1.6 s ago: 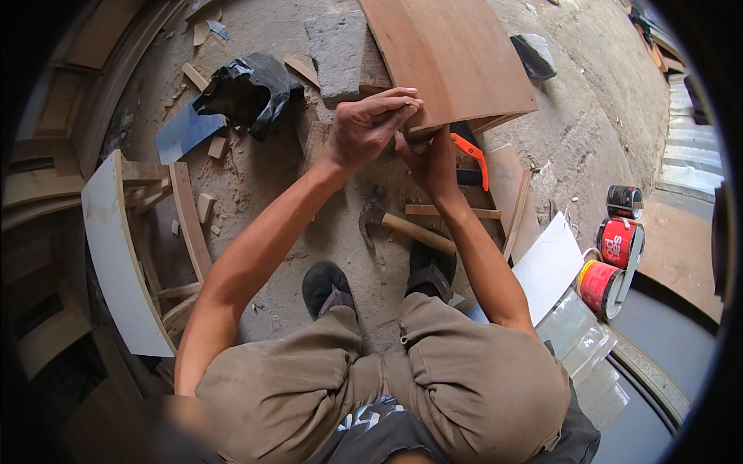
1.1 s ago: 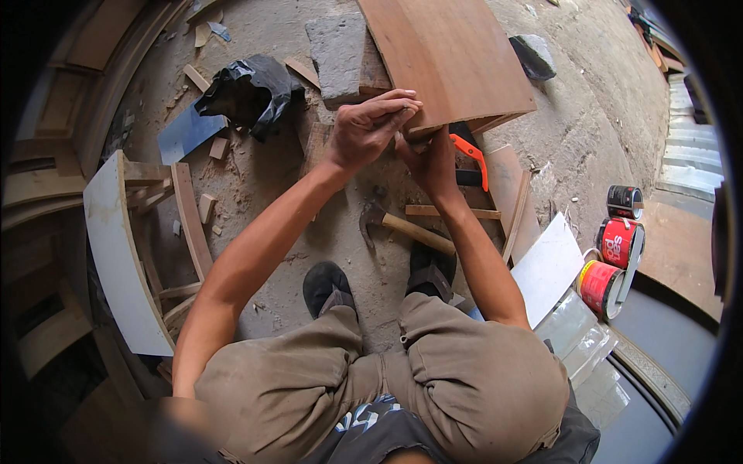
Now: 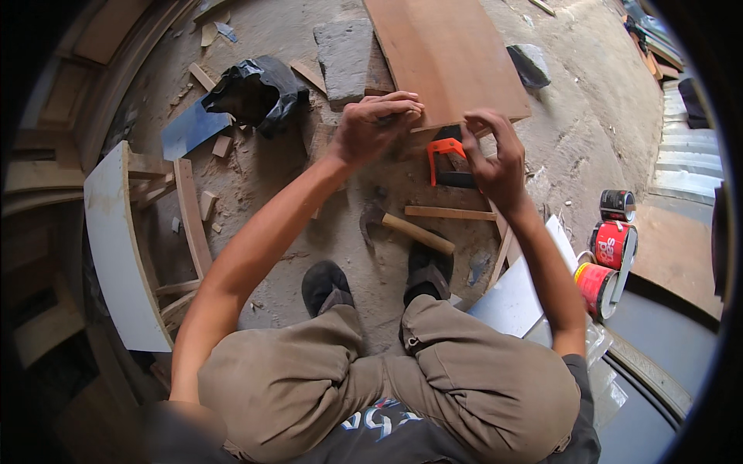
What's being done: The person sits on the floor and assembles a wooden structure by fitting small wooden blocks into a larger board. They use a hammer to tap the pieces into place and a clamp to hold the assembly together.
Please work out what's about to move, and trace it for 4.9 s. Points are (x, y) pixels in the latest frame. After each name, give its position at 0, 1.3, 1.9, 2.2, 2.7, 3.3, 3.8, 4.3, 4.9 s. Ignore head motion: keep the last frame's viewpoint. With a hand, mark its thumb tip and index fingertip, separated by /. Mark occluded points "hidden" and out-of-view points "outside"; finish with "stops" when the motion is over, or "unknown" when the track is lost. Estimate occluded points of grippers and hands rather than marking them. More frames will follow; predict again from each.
claw hammer with wooden handle: (397, 224) (397, 224) (397, 224) (397, 224) (397, 225) (448, 230) (482, 110) (481, 98) (475, 106)
right hand: (467, 131)/(470, 117) (428, 115)/(428, 106) (429, 113)/(428, 105) (427, 115)/(424, 104) (414, 251)/(415, 224) (471, 245)/(466, 227) (495, 170)/(497, 134) (491, 161)/(494, 122) (489, 164)/(493, 126)

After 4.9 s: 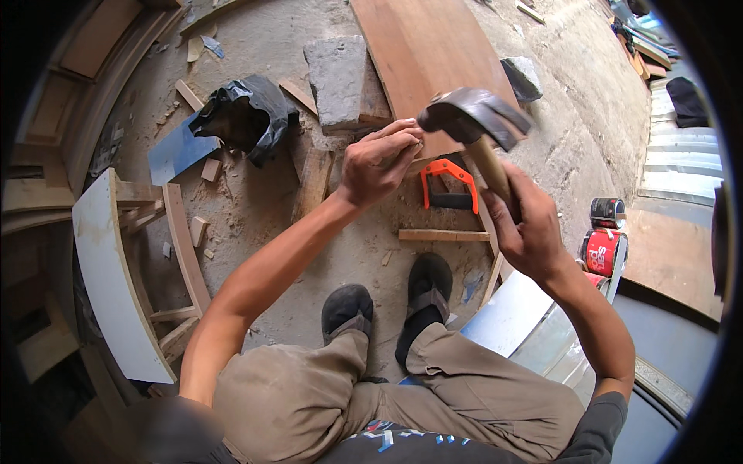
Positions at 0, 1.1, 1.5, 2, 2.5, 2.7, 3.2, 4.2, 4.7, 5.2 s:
claw hammer with wooden handle: (478, 139) (472, 146) (473, 145) (489, 118) (466, 101) stops
left hand: (415, 146)/(416, 142) (414, 148)/(417, 141) (415, 148)/(418, 141) (415, 158)/(419, 141) (414, 165)/(392, 118) (406, 169)/(392, 122) (412, 166)/(404, 140) stops
right hand: (489, 197)/(494, 158) (487, 204)/(487, 171) (482, 204)/(485, 168) (491, 171)/(497, 150) (447, 150)/(473, 135) stops

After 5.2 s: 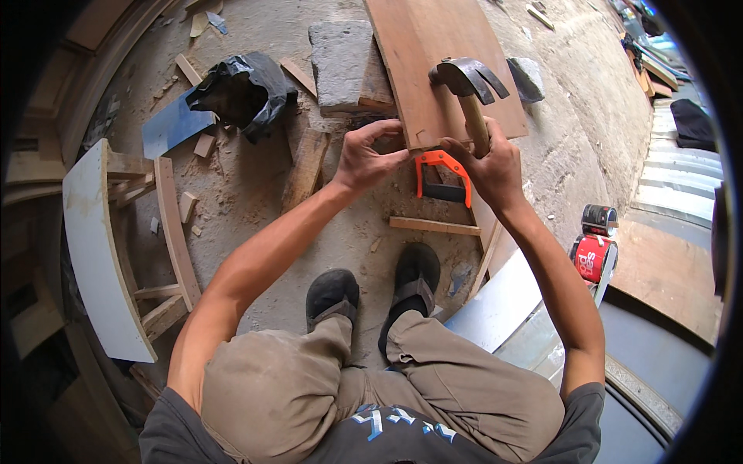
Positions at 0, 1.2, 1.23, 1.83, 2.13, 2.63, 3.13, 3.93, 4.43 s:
left hand: (411, 153)/(407, 127) (410, 154)/(406, 127) (410, 154)/(406, 127) (414, 155)/(410, 125) (402, 128)/(417, 122) (421, 119)/(421, 129) (418, 120)/(423, 119) (423, 153)/(427, 126) (428, 151)/(425, 124)

